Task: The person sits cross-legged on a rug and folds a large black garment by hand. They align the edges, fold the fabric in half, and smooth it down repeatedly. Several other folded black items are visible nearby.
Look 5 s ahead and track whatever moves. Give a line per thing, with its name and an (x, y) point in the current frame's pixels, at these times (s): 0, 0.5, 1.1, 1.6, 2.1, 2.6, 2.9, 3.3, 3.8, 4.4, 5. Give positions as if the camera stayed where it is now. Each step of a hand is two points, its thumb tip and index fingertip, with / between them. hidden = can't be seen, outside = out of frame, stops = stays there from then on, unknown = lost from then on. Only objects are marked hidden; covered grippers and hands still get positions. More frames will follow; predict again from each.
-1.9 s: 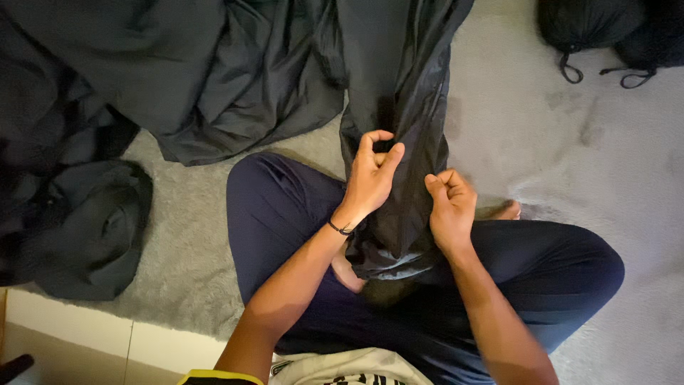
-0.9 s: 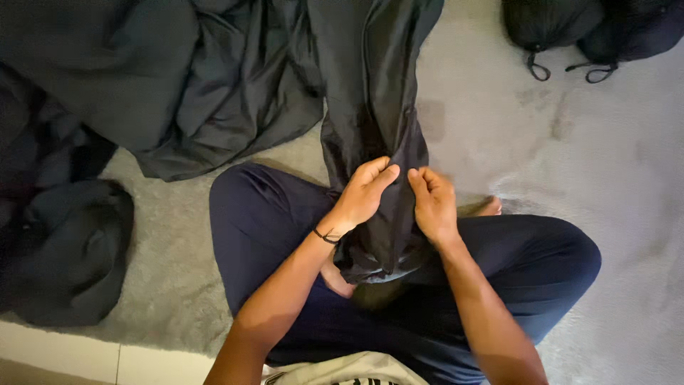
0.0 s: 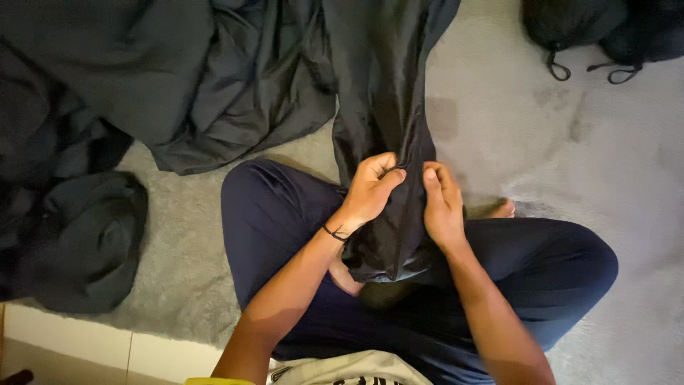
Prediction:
left hand: (403, 170)/(393, 182) (391, 167)/(378, 176) (389, 160)/(376, 162) (393, 148)/(391, 156) (372, 138)/(373, 148) (381, 145)/(365, 138) (386, 150)/(363, 135) (386, 149)/(364, 137) (381, 147)/(367, 140) (376, 143)/(374, 149) (382, 173)/(372, 177)
right hand: (431, 169)/(421, 175) (440, 167)/(435, 174) (443, 166)/(445, 170) (441, 166)/(444, 170) (441, 166)/(447, 170) (439, 166)/(445, 169) (444, 165)/(449, 169) (443, 165)/(449, 169) (440, 166)/(446, 169) (424, 175)/(430, 176) (419, 175)/(415, 173)

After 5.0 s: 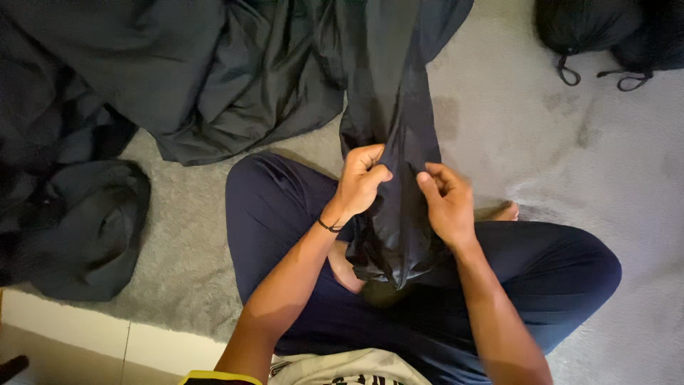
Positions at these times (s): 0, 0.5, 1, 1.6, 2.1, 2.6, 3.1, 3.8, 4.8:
left hand: (390, 171)/(380, 175) (393, 147)/(385, 151) (384, 152)/(377, 159) (382, 171)/(384, 151) (377, 133)/(376, 141) (365, 127)/(364, 138) (381, 135)/(385, 142) (383, 151)/(388, 150) (380, 135)/(373, 156)
right hand: (427, 174)/(423, 172) (438, 172)/(443, 182) (423, 178)/(437, 159) (431, 171)/(443, 182) (430, 171)/(447, 158) (435, 167)/(437, 176) (431, 142)/(411, 160) (448, 148)/(438, 160) (469, 152)/(466, 163)

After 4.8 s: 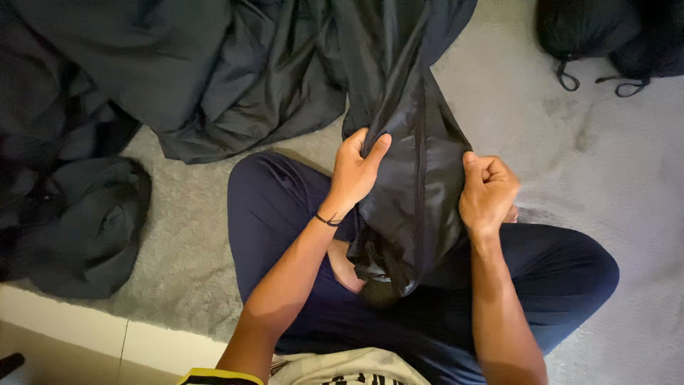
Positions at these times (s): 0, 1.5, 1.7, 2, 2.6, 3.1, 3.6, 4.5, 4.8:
large black garment: (402, 122) (427, 86) (418, 100) (426, 111) (425, 101) (424, 108) (421, 112) (415, 127) (417, 130)
right hand: (471, 154)/(468, 165) (436, 173)/(440, 184) (478, 161)/(473, 172) (493, 165)/(478, 170) (483, 179)/(469, 180) (479, 170)/(470, 173) (470, 190)/(483, 195) (466, 181)/(466, 188) (475, 175)/(477, 184)

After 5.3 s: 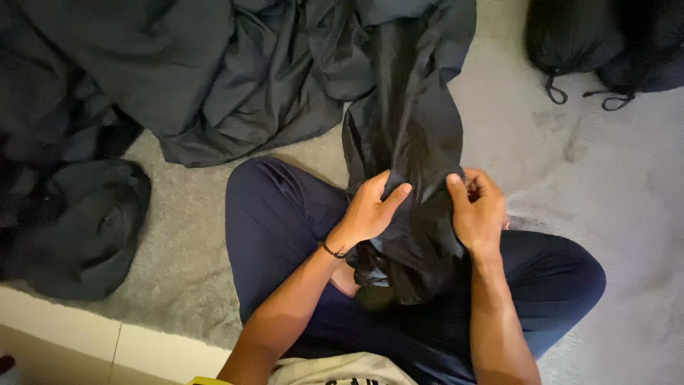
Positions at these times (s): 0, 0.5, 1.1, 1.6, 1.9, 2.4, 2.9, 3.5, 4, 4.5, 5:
left hand: (403, 185)/(403, 191) (382, 191)/(377, 196) (397, 176)/(400, 172) (385, 167)/(384, 171) (383, 168)/(379, 179) (389, 169)/(384, 184) (387, 168)/(382, 182) (385, 167)/(378, 183) (386, 167)/(377, 183) (387, 166)/(379, 181) (378, 160)/(367, 168)
right hand: (457, 176)/(458, 176) (444, 203)/(444, 206) (443, 192)/(449, 196) (453, 185)/(450, 195) (455, 183)/(455, 193) (454, 181)/(455, 188) (453, 183)/(453, 187) (454, 181)/(453, 186) (453, 183)/(452, 186) (452, 183)/(452, 188) (403, 220)/(413, 229)

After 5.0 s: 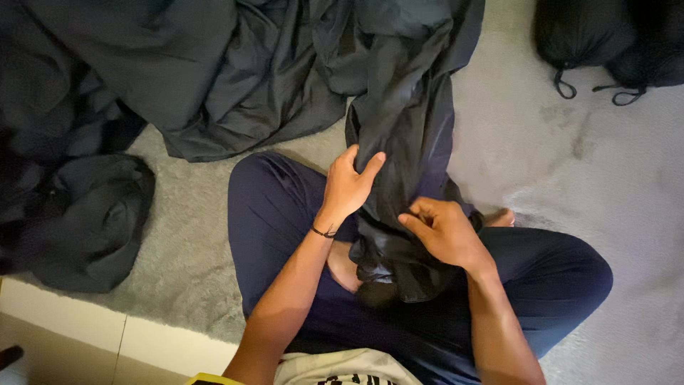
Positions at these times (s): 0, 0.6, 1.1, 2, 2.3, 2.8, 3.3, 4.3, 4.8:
left hand: (382, 156)/(370, 163) (407, 178)/(396, 161) (385, 159)/(380, 165) (412, 182)/(396, 164) (405, 176)/(387, 161) (382, 154)/(376, 164) (392, 197)/(393, 170) (377, 152)/(379, 158) (385, 164)/(395, 155)
right hand: (406, 216)/(416, 225) (443, 185)/(436, 203) (446, 180)/(445, 185) (443, 184)/(444, 185) (461, 176)/(464, 193) (418, 201)/(433, 197) (437, 186)/(431, 183) (445, 184)/(444, 199) (442, 181)/(441, 194)

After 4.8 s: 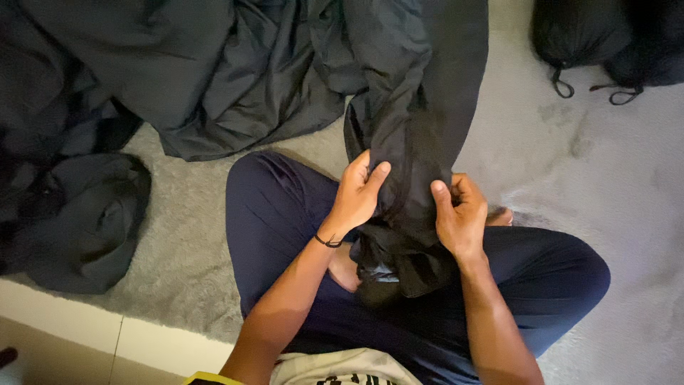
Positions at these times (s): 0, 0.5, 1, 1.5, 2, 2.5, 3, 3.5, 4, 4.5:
left hand: (384, 164)/(393, 154) (374, 160)/(381, 163) (374, 160)/(378, 171) (369, 161)/(369, 159) (376, 152)/(383, 148) (403, 183)/(405, 172) (389, 157)/(390, 151) (389, 172)/(400, 169) (391, 196)/(398, 190) (377, 183)/(378, 177)
right hand: (441, 181)/(440, 194) (445, 181)/(444, 189) (444, 181)/(445, 188) (431, 190)/(430, 188) (438, 193)/(436, 188) (464, 177)/(457, 195) (419, 194)/(437, 222) (446, 189)/(448, 198) (458, 180)/(451, 190) (438, 187)/(447, 199)

